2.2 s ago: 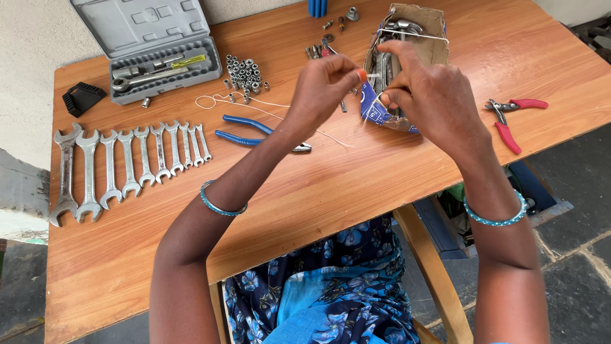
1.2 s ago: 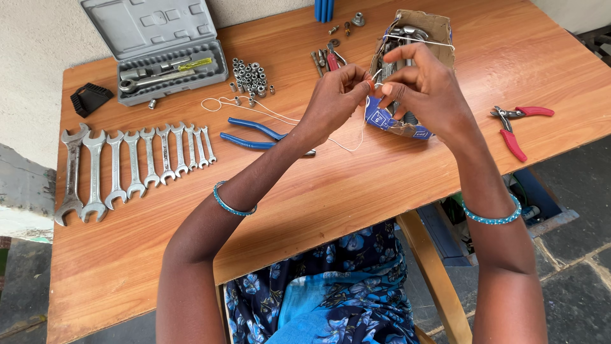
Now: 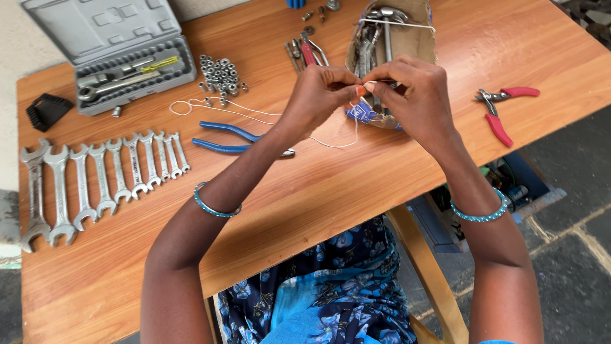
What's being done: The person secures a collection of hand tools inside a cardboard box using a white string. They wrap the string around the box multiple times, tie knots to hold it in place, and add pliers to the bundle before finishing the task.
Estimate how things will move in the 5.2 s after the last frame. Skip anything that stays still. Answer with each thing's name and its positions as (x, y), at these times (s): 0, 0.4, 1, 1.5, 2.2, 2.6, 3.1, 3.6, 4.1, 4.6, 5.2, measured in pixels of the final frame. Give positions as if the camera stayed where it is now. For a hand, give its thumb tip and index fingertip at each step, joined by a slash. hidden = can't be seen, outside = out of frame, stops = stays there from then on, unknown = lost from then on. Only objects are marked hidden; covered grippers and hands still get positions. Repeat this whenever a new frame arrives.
cardboard box of hand tools: (393, 55) (397, 58) (407, 46) (399, 38) (390, 47) (377, 43) (378, 43) (398, 54) stops
white string: (320, 141) (310, 131) (277, 118) (277, 118) (284, 121) (300, 101) (308, 99) (308, 99) (307, 102) (317, 106) (338, 111)
left hand: (360, 90)/(362, 89) (329, 64)/(330, 66) (348, 100)/(349, 100) (352, 101)/(349, 93) (366, 140)/(371, 134) (421, 125)/(421, 122) (349, 141)/(348, 139) (245, 87)/(246, 82) (256, 105)/(256, 94) (261, 118)/(267, 115) (290, 93)/(294, 98)
right hand: (370, 86)/(370, 78) (363, 109)/(373, 101) (373, 93)/(380, 93) (361, 80)/(368, 77) (358, 84)/(364, 82) (345, 72)/(349, 66) (349, 89)/(357, 82) (449, 100)/(447, 92) (455, 97)/(459, 95) (462, 88)/(466, 90) (471, 80)/(479, 79)

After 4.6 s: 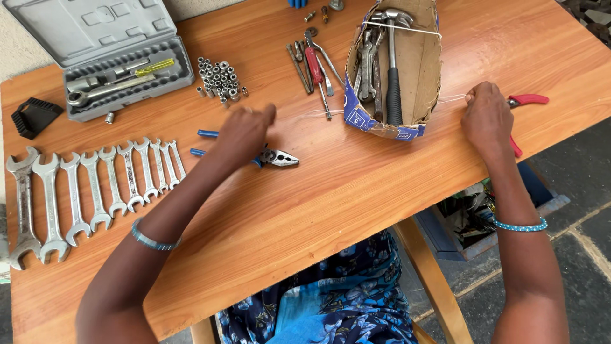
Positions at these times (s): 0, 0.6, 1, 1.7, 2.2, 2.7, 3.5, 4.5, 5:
white string: (320, 114) (342, 119) (339, 78) (354, 50) (383, 53) (397, 62) (443, 66) (453, 60) (449, 62)
left hand: (261, 125)/(268, 121) (292, 99)/(296, 105) (302, 42)/(299, 45) outside (392, 8)/(404, 9) (443, 33)/(443, 32) (457, 37)/(450, 34) (472, 42)/(469, 49) (456, 29)/(446, 40)
right hand: (470, 93)/(474, 95) (479, 85)/(487, 84) (491, 98)/(499, 85) (519, 41)/(517, 42) (527, 19)/(521, 21) (462, 0)/outside (475, 63)/(479, 63) (486, 55)/(479, 57) (482, 58)/(478, 62)

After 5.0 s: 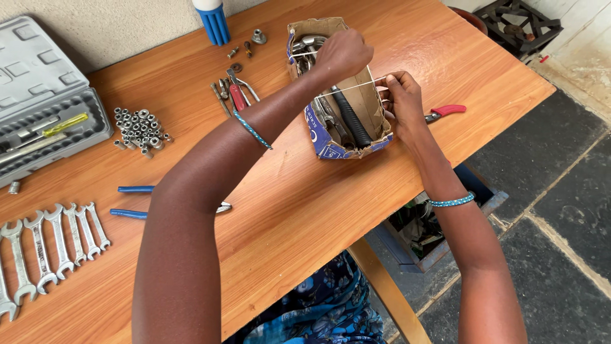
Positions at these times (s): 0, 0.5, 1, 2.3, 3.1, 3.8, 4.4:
white string: (353, 87) (350, 89) (378, 80) (359, 85) (356, 88) (352, 88) (357, 87)
left hand: (361, 52)/(355, 63) (359, 75)/(362, 76) (368, 80)/(365, 76) (370, 81)/(364, 81) (374, 84)/(374, 81) (357, 72)/(355, 74) (383, 70)/(385, 69)
right hand: (388, 77)/(386, 81) (392, 74)/(389, 79) (393, 70)/(387, 75) (376, 78)/(382, 81) (388, 83)/(388, 86) (392, 79)/(395, 88) (406, 62)/(398, 74)

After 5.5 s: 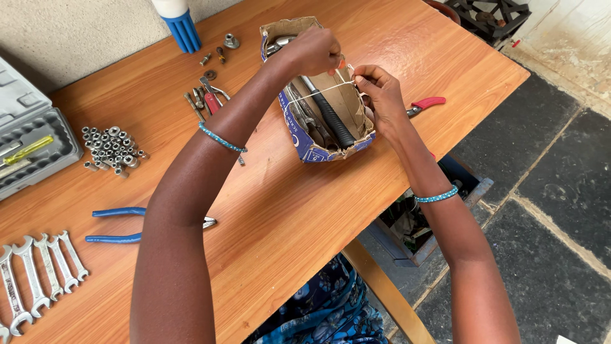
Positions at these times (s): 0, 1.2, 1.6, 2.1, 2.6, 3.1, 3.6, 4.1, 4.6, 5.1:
white string: (329, 89) (338, 90) (337, 88) (335, 89) (335, 91) (334, 91) (335, 93) (361, 88) (335, 89) (332, 89)
left hand: (336, 60)/(334, 64) (362, 42)/(365, 50) (367, 41)/(366, 51) (339, 52)/(354, 42) (344, 71)/(359, 61) (348, 79)/(354, 71) (352, 84)/(354, 76) (352, 81)/(348, 82) (354, 75)/(354, 79) (348, 77)/(347, 79)
right hand: (356, 78)/(356, 73) (354, 84)/(349, 83) (356, 80)/(352, 76) (357, 77)/(354, 80) (357, 78)/(353, 80) (359, 79)/(354, 77) (360, 78)/(360, 76) (360, 78)/(360, 73) (357, 82)/(378, 75) (353, 83)/(360, 84)

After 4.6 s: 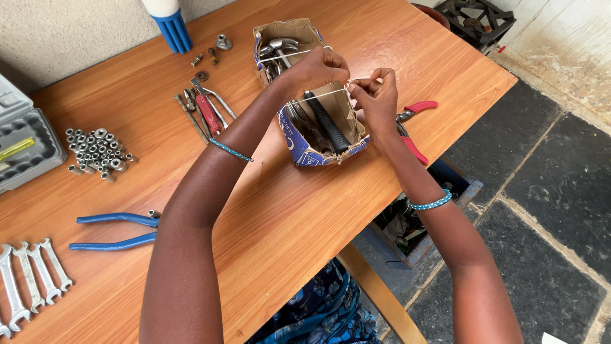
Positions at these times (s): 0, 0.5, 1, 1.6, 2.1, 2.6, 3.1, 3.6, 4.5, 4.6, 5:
cardboard box of hand tools: (311, 94) (311, 94) (311, 94) (311, 94) (311, 99) (309, 101) (311, 94) (313, 94) (274, 107) (266, 111) (260, 115)
white string: (328, 93) (326, 93) (329, 92) (319, 101) (313, 101) (232, 115) stops
white string: (286, 54) (286, 54) (286, 54) (286, 54) (286, 54) (286, 54) (292, 58) (300, 56) (282, 74) (282, 74) (278, 82)
left hand: (347, 79)/(347, 83) (341, 80)/(340, 82) (330, 77)/(333, 77) (280, 80)/(286, 65) (269, 124)/(281, 108) (245, 86)/(249, 63) (256, 70)/(256, 65) (260, 55)/(257, 54) (302, 118)/(304, 103) (290, 124)/(294, 109) (286, 132)/(293, 110)
right hand: (350, 86)/(372, 79) (347, 87)/(353, 88) (356, 93)/(358, 93) (370, 79)/(368, 79) (334, 97)/(332, 96) (370, 53)/(361, 50) (332, 53)/(329, 53) (340, 55)/(334, 54) (349, 67)/(348, 65) (344, 76)/(342, 74) (306, 102)/(310, 102)

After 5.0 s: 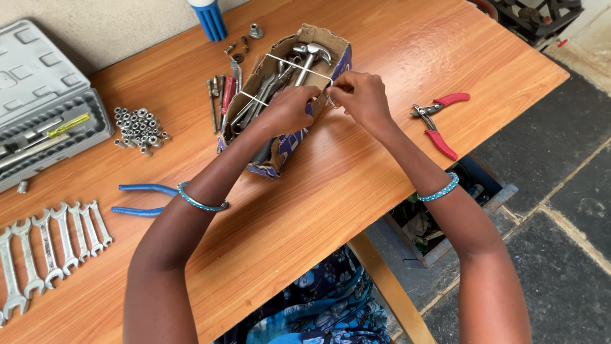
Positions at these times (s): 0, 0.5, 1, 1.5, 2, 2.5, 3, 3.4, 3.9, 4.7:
white string: (304, 69) (333, 83) (343, 83) (335, 86) (332, 86) (336, 83) stops
left hand: (308, 118)/(317, 97) (323, 95)/(329, 71) (330, 82)/(339, 79) (329, 79)/(332, 76) (324, 79)/(330, 74) (321, 79)/(327, 75) (332, 86)/(336, 80) (328, 87)/(333, 81) stops
right hand: (329, 90)/(333, 90) (353, 88)/(354, 92) (356, 77)/(357, 83) (344, 87)/(345, 81) (339, 93)/(341, 89) (354, 86)/(348, 92) (352, 84)/(349, 87) (341, 91)/(337, 83) (351, 84)/(351, 77) (344, 85)/(347, 83)

